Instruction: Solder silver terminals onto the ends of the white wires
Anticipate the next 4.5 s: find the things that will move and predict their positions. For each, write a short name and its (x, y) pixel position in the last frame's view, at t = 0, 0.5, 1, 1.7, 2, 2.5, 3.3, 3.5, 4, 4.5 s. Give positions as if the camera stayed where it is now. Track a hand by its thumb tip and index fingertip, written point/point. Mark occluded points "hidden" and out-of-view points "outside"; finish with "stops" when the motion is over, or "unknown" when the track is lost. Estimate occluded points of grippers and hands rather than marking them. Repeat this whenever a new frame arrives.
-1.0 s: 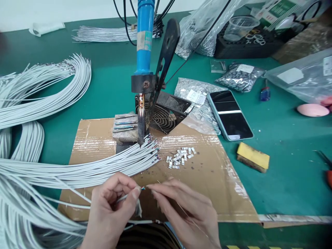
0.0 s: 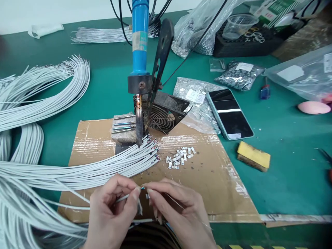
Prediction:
white wire: (122, 198) (125, 198) (126, 199) (128, 195) (128, 192) (128, 184) (122, 163) (122, 159) stops
thin solder wire: (179, 203) (179, 205) (177, 205) (183, 197) (182, 196) (172, 173) (170, 181) (172, 178) stops
small silver terminal: (147, 196) (146, 194) (148, 198) (150, 188) (149, 186) (151, 176) (142, 153) (142, 150) stops
left hand: (142, 188)/(137, 195) (136, 186)/(138, 196) (145, 189)/(138, 197) (146, 188)/(144, 195) (145, 186)/(143, 193) (145, 178)/(142, 183) (138, 156)/(135, 159) (138, 152)/(135, 156) (138, 151)/(135, 154) (135, 150)/(134, 154)
right hand: (148, 190)/(141, 188) (145, 188)/(141, 194) (149, 191)/(146, 197) (150, 180)/(146, 179) (150, 179)/(146, 177) (173, 171)/(156, 160) (153, 162)/(156, 174) (153, 159)/(155, 170) (153, 156)/(156, 167) (152, 156)/(157, 168)

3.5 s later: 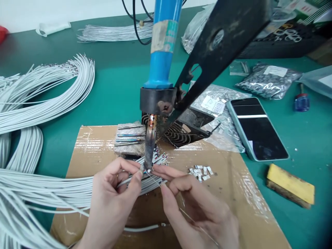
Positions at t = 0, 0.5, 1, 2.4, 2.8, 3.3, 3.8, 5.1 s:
left hand: (144, 173)/(141, 179) (144, 172)/(141, 177) (141, 170)/(139, 177) stops

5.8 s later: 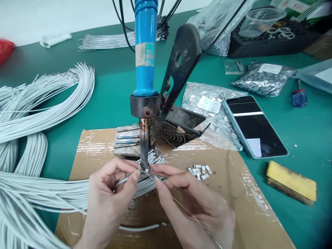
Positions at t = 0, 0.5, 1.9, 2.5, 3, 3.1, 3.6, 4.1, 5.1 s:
white wire: (121, 182) (122, 182) (123, 182) (122, 182) (122, 182) (121, 182) (123, 184) (126, 230) (154, 216)
thin solder wire: (185, 210) (185, 208) (184, 209) (183, 209) (181, 211) (180, 211) (184, 212) (272, 203) outside
small silver terminal: (147, 171) (146, 171) (147, 172) (146, 172) (146, 172) (145, 172) (147, 173) (170, 226) (165, 212)
left hand: (138, 169)/(138, 176) (138, 170)/(138, 176) (137, 170)/(138, 178) (138, 171)/(138, 179) (137, 170)/(138, 178) (136, 170)/(137, 178) (139, 173)/(139, 179) (132, 222)/(139, 228) outside
right hand: (157, 180)/(160, 195) (157, 179)/(160, 194) (156, 178)/(157, 192) (155, 177)/(157, 190) (156, 180)/(155, 193) (156, 180)/(154, 192) (159, 178)/(159, 189) (303, 194)/(247, 184) (188, 195)/(189, 203)

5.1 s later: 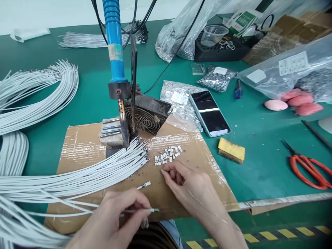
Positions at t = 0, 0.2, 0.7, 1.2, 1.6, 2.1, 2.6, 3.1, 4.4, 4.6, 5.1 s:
white wire: hidden (123, 191) (120, 190) (118, 197) (118, 199) (119, 191) (123, 192) (119, 190) stops
thin solder wire: (200, 203) (201, 207) (176, 196) (172, 195) (177, 198) (166, 196) (178, 201) (181, 191) (146, 179) (162, 175) (172, 189)
left hand: (149, 208)/(149, 219) (143, 180)/(140, 192) (138, 177)/(136, 193) (140, 184)/(131, 197) (143, 181)/(134, 198) (140, 176)/(134, 183) (136, 183)/(138, 188) (140, 178)/(133, 185) (142, 182)/(130, 195) (140, 178)/(129, 189) (138, 178)/(131, 186)
right hand: (165, 170)/(166, 176) (166, 178)/(168, 183) (140, 182)/(136, 180) (136, 187)/(139, 194) (140, 189)/(141, 196) (139, 185)/(129, 181) (145, 183)/(136, 187) (147, 177)/(139, 171) (152, 192)/(133, 185) (166, 178)/(154, 171) (141, 178)/(137, 176)

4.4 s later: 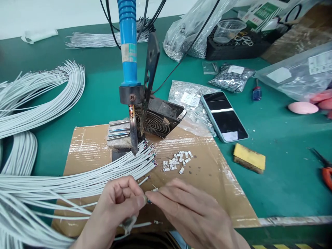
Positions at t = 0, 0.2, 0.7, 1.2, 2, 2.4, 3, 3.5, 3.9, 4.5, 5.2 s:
white wire: (126, 201) (123, 197) (125, 198) (125, 197) (125, 196) (126, 196) (125, 196) (128, 195) (128, 194) (126, 182) (120, 167)
thin solder wire: (156, 187) (173, 185) (186, 202) (184, 201) (184, 200) (184, 201) (182, 198) (185, 196) (185, 196) (167, 176) (169, 181)
small silver terminal: hidden hidden (151, 192) (150, 191) (151, 191) (150, 191) (150, 189) (150, 187) (150, 186) (149, 174) (140, 156)
left hand: (152, 191)/(139, 204) (150, 187)/(137, 197) (147, 186)/(139, 194) (148, 185)/(139, 193) (147, 184)/(138, 194) (148, 186)/(139, 194) (146, 186)/(138, 192) (149, 189)/(143, 195) (148, 187)/(143, 194) (141, 174)/(138, 181) (133, 159)/(131, 164)
right hand: (162, 202)/(142, 193) (177, 188)/(166, 180) (150, 187)/(146, 184) (150, 187)/(146, 189) (151, 185)/(147, 184) (150, 186)/(146, 185) (160, 183)/(153, 180) (151, 181)/(149, 184) (151, 181)/(148, 179) (172, 171)/(164, 173) (152, 166)/(155, 177)

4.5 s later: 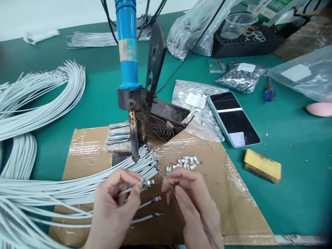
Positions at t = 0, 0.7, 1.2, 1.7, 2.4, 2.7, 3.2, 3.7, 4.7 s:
white wire: (125, 192) (119, 175) (117, 174) stops
thin solder wire: (170, 185) (173, 193) stops
small silver terminal: (150, 183) (140, 163) stops
left hand: (142, 183)/(138, 190) (134, 165)/(131, 171) (133, 164)/(131, 168) (132, 163)/(130, 169) (127, 165)/(128, 170) (131, 165)/(130, 170) (129, 163)/(130, 169) (131, 163)/(131, 170) (129, 164)/(129, 172)
right hand: (176, 180)/(166, 181) (154, 174)/(157, 188) (153, 171)/(157, 187) (151, 170)/(156, 188) (151, 171)/(153, 186) (152, 170)/(154, 186) (151, 171)/(153, 185) (150, 170)/(153, 185) (148, 170)/(152, 187)

